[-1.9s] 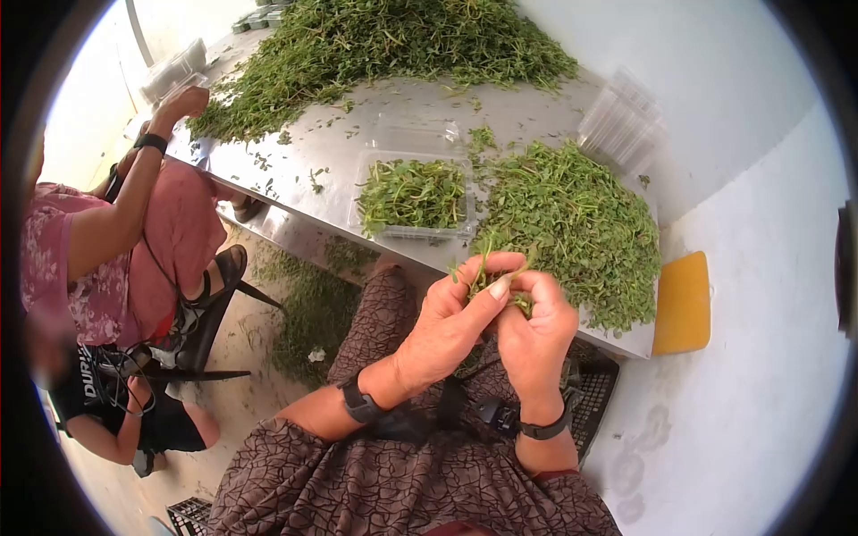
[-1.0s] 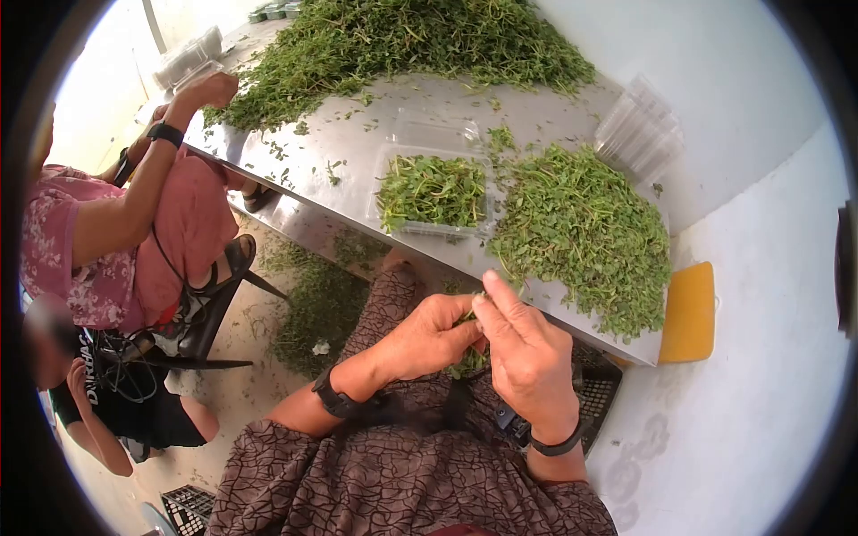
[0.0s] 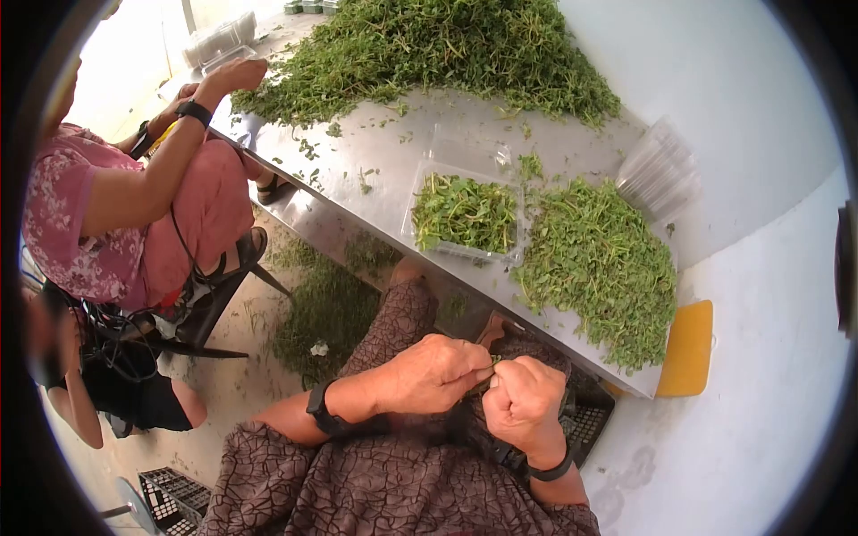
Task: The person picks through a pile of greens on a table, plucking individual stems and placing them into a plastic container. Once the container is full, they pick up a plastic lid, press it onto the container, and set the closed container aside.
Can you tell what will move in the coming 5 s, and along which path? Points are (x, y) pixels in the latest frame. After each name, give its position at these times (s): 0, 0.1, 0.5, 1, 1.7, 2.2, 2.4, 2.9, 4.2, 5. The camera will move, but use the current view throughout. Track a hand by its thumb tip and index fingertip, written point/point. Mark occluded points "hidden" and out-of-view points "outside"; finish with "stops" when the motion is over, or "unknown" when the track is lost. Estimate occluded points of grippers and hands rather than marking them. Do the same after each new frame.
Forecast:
bunch of leafy green stems: (493, 363) (499, 385) (463, 348) (438, 339) (442, 320) (457, 338) (462, 342) (461, 348) (432, 325) (433, 329)
left hand: (483, 377)/(482, 372) (489, 396)/(491, 390) (471, 299)/(479, 321) (446, 292)/(455, 315) (436, 264)/(455, 284) (459, 289)/(475, 306) (467, 299)/(481, 318) (465, 315)/(476, 335) (441, 302)/(450, 320) (438, 302)/(450, 319)
right hand: (494, 380)/(496, 378) (503, 376)/(501, 370) (555, 336)/(534, 334) (570, 235)/(556, 226) (507, 288)/(502, 267) (482, 331)/(481, 317) (488, 334)/(489, 327) (502, 331)/(505, 326) (495, 224)/(505, 201) (480, 242)/(489, 212)

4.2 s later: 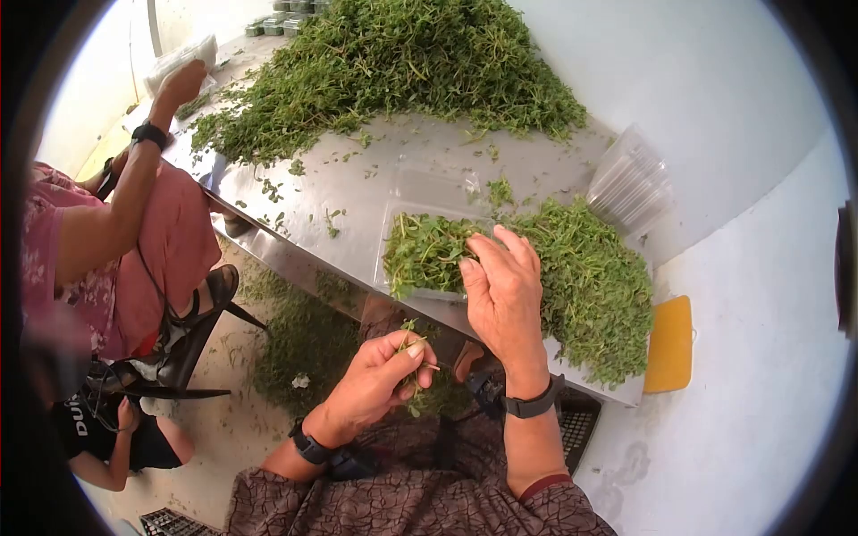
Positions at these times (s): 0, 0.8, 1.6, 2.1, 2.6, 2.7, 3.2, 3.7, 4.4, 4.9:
bunch of leafy green stems: (413, 368) (414, 374) (415, 377) (403, 372) (394, 281) (406, 235) hidden hidden hidden hidden
left hand: (419, 346)/(430, 362) (417, 347)/(430, 362) (417, 351)/(429, 365) (388, 308)/(418, 328) (385, 219)/(410, 236) (417, 210)/(436, 225) (454, 269)/(488, 218) (409, 241)/(448, 212) (394, 256)/(443, 222) (396, 286)/(398, 234)
right hand: (468, 262)/(477, 238) (455, 290)/(461, 255) (399, 300)/(408, 285) (470, 351)/(473, 312) (456, 377)/(459, 360) (452, 381)/(458, 366) (455, 381)/(462, 374) (469, 361)/(475, 344) (439, 296)/(443, 266) (450, 298)/(453, 275)

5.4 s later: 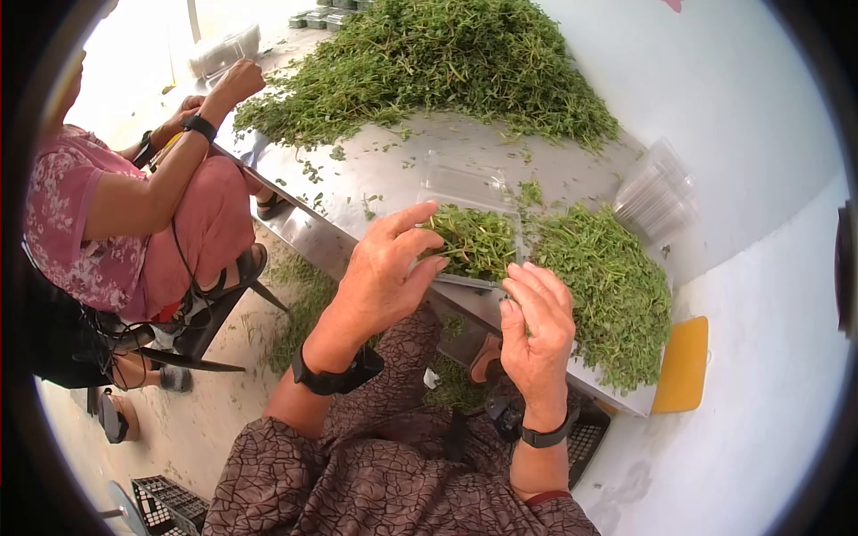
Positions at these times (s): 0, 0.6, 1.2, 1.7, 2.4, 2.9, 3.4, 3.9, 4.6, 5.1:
left hand: (431, 260)/(435, 242) (448, 266)/(460, 234) (453, 278)/(460, 255) (450, 280)/(455, 257) (450, 283)/(458, 254) (445, 283)/(442, 263) (443, 287)/(450, 256) (414, 259)/(423, 208) (462, 243)/(472, 185) (459, 287)/(466, 248)
right hand: (504, 304)/(508, 283) (514, 315)/(520, 290) (483, 278)/(491, 238) (480, 253)/(495, 220) (484, 277)/(490, 240) (499, 261)/(509, 235) (510, 231)/(524, 203) (507, 236)/(516, 205) (553, 288)/(555, 266) (489, 278)/(504, 237)

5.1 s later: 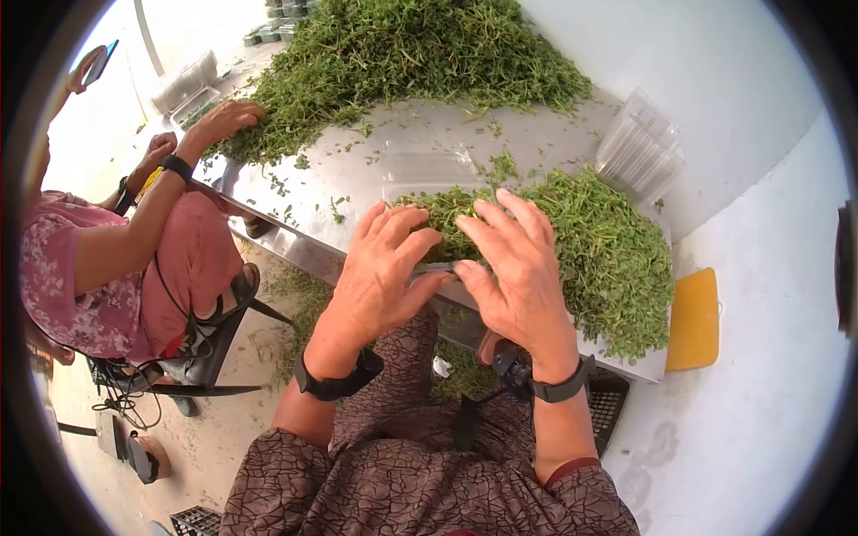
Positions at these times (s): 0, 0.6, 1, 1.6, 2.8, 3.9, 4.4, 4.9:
left hand: (436, 277)/(434, 236) (443, 276)/(422, 245) (440, 277)/(421, 225) (440, 277)/(442, 233) (396, 299)/(407, 292) (451, 357)/(459, 345) (451, 365)/(460, 355) (459, 374)/(467, 364)
right hand: (462, 264)/(471, 219) (457, 249)/(476, 238) (503, 242)/(500, 211) (470, 252)/(487, 243) (612, 237)/(606, 231) (591, 225)/(593, 224) (591, 223)/(590, 223) (582, 268)/(588, 259)

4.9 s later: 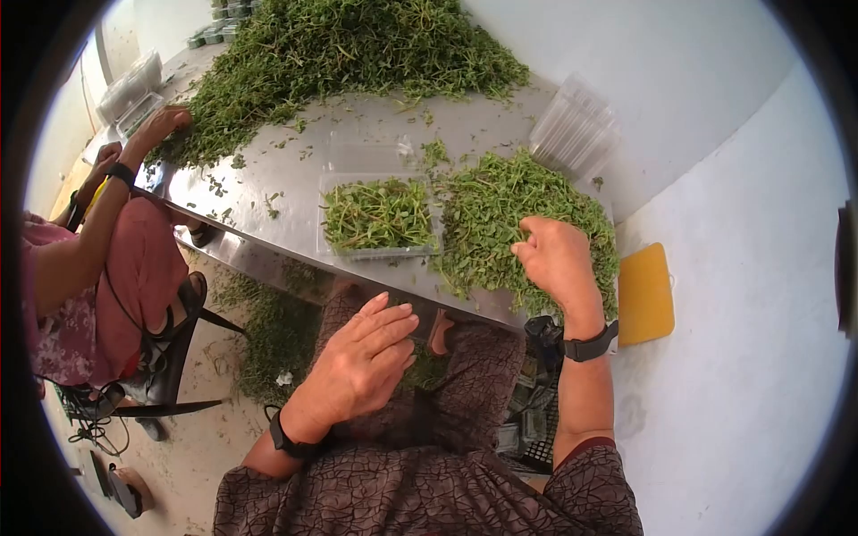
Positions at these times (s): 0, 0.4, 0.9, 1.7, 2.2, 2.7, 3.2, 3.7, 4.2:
short green stem: hidden (537, 234) (461, 175) hidden hidden hidden hidden hidden hidden
left hand: (403, 360)/(408, 349) (401, 353)/(403, 346) (394, 344)/(394, 331) (392, 346)/(398, 333) (424, 306)/(448, 282) (452, 281)/(466, 270) (510, 272)/(531, 256) (511, 260)/(526, 250) (498, 246)/(506, 235)
right hand: (519, 246)/(525, 237) (535, 239)/(539, 234) (470, 184)/(466, 171) (506, 235)/(506, 216) (532, 279)/(534, 273) (544, 288)/(535, 283) (538, 293)/(538, 290) stops

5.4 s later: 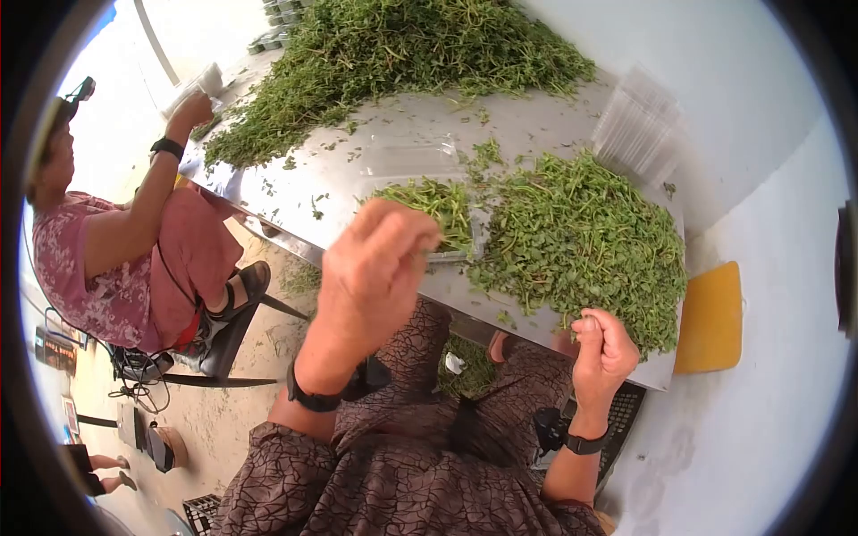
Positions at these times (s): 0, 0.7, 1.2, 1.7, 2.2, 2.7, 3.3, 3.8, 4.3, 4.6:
small leafy sprig: hidden hidden hidden (508, 299) (510, 304) (481, 360) (435, 358) hidden hidden hidden
left hand: (421, 238)/(432, 228) (512, 305)/(530, 286) (543, 270)/(544, 261) (493, 293)/(506, 282) (494, 294)/(509, 284) (480, 338)/(479, 350) (437, 336)/(441, 348) (425, 318)/(423, 334) (434, 330)/(429, 342) (430, 326)/(427, 340)
right hand: (587, 317)/(584, 312) (584, 317)/(585, 311) (583, 318)/(584, 312) (582, 318)/(583, 313) (582, 317)/(584, 311) (568, 299)/(570, 281) (527, 233)/(521, 225) (620, 247)/(618, 255) (599, 230)/(608, 242) (607, 264)/(609, 266)

